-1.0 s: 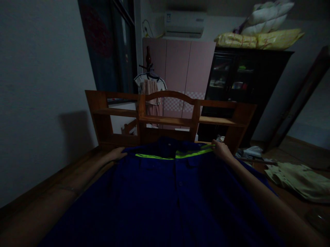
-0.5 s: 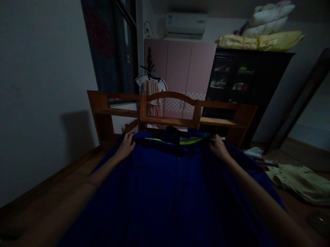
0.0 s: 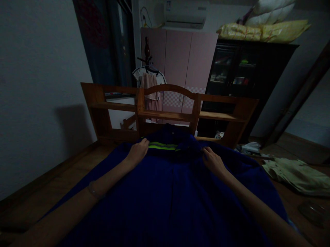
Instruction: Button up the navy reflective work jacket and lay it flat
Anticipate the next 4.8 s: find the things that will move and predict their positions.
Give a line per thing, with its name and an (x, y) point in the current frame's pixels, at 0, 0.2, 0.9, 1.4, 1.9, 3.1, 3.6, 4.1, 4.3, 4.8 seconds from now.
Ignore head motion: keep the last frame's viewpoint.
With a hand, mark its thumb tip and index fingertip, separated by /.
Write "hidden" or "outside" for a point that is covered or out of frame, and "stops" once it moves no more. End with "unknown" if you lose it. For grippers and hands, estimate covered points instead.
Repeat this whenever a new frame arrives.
left hand: (147, 148)/(150, 146) (170, 162)/(172, 163) (171, 171)/(172, 171) (174, 180)/(173, 171) (175, 174)/(171, 172) (177, 178)/(178, 175) (175, 177)/(176, 175) (175, 176)/(175, 174) (174, 175)/(174, 173) (173, 173)/(173, 172)
right hand: (204, 155)/(201, 150) (192, 161)/(190, 161) (180, 185)/(177, 187) (179, 184)/(175, 184) (178, 180)/(174, 181) (181, 176)/(178, 176) (179, 180)/(176, 180) (180, 180)/(176, 179) (180, 180)/(175, 177) (180, 180)/(175, 176)

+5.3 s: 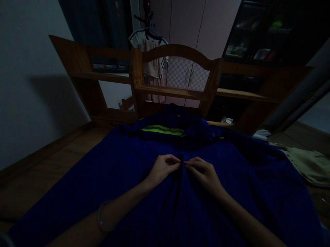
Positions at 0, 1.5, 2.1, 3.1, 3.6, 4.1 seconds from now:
left hand: (182, 165)/(181, 163) (183, 173)/(183, 173) (184, 171)/(181, 176) (188, 171)/(184, 172) (186, 170)/(184, 172) (185, 169)/(183, 171)
right hand: (189, 166)/(185, 164) (187, 173)/(186, 173) (189, 170)/(188, 171) (190, 166)/(189, 169) (190, 165)/(188, 168) (189, 168)/(188, 166)

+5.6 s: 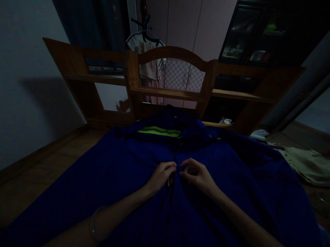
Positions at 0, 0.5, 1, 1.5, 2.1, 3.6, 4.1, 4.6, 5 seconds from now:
navy reflective work jacket: (176, 180) (176, 180) (176, 181) (173, 187) (172, 188) (174, 173) (174, 176) stops
left hand: (177, 168)/(178, 173) (179, 165)/(179, 173) (176, 162)/(176, 168) (129, 159)/(132, 153) (122, 149)/(126, 146) (178, 164)/(175, 157) (178, 169)/(176, 173) (177, 166)/(176, 163) (180, 166)/(180, 158)
right hand: (182, 173)/(182, 167) (182, 173)/(183, 167) (192, 162)/(192, 158) (236, 173)/(238, 167) (244, 146)/(243, 145) (189, 172)/(184, 173) (187, 173)/(180, 174) (185, 173)/(177, 168) (186, 168)/(179, 159)

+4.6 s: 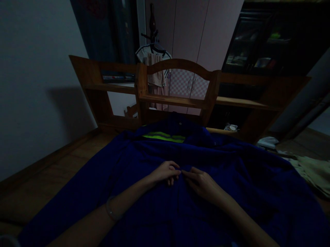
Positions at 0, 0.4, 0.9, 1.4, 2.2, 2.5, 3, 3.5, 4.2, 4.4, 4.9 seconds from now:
left hand: (182, 172)/(180, 169) (185, 171)/(184, 164) (182, 163)/(185, 158) (183, 177)/(185, 171) (178, 173)/(181, 173) (179, 172)/(183, 171) (185, 172)/(184, 170) (185, 170)/(187, 166) (185, 168)/(185, 170) (185, 170)/(184, 170) (185, 171)/(182, 170)
right hand: (189, 179)/(182, 173) (190, 174)/(184, 165) (194, 166)/(189, 162) (201, 160)/(195, 160) (188, 175)/(183, 173) (189, 174)/(183, 172) (189, 173)/(188, 172) (192, 164)/(190, 168) (188, 171)/(189, 172) stops

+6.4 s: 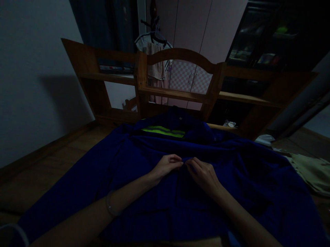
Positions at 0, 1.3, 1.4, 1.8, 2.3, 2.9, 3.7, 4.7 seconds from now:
left hand: (184, 163)/(183, 161) (184, 165)/(183, 162) (184, 165)/(183, 162) (185, 166)/(184, 162) (185, 166)/(184, 162) (186, 167)/(184, 163) (178, 150)/(177, 145) (186, 168)/(180, 164)

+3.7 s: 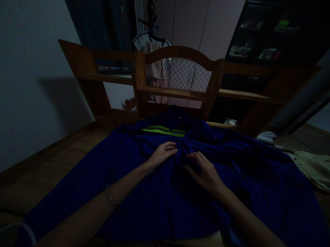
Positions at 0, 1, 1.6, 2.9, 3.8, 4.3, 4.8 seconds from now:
left hand: (178, 149)/(177, 144) (186, 167)/(179, 163) (180, 163)/(182, 162) (188, 166)/(188, 161) (185, 161)/(185, 152) (183, 163)/(185, 157) (177, 161)/(179, 162)
right hand: (188, 167)/(187, 159) (193, 165)/(190, 162) (188, 166)/(184, 165) (191, 165)/(188, 164) (189, 166)/(185, 156) (194, 158)/(192, 150) (195, 156)/(193, 152)

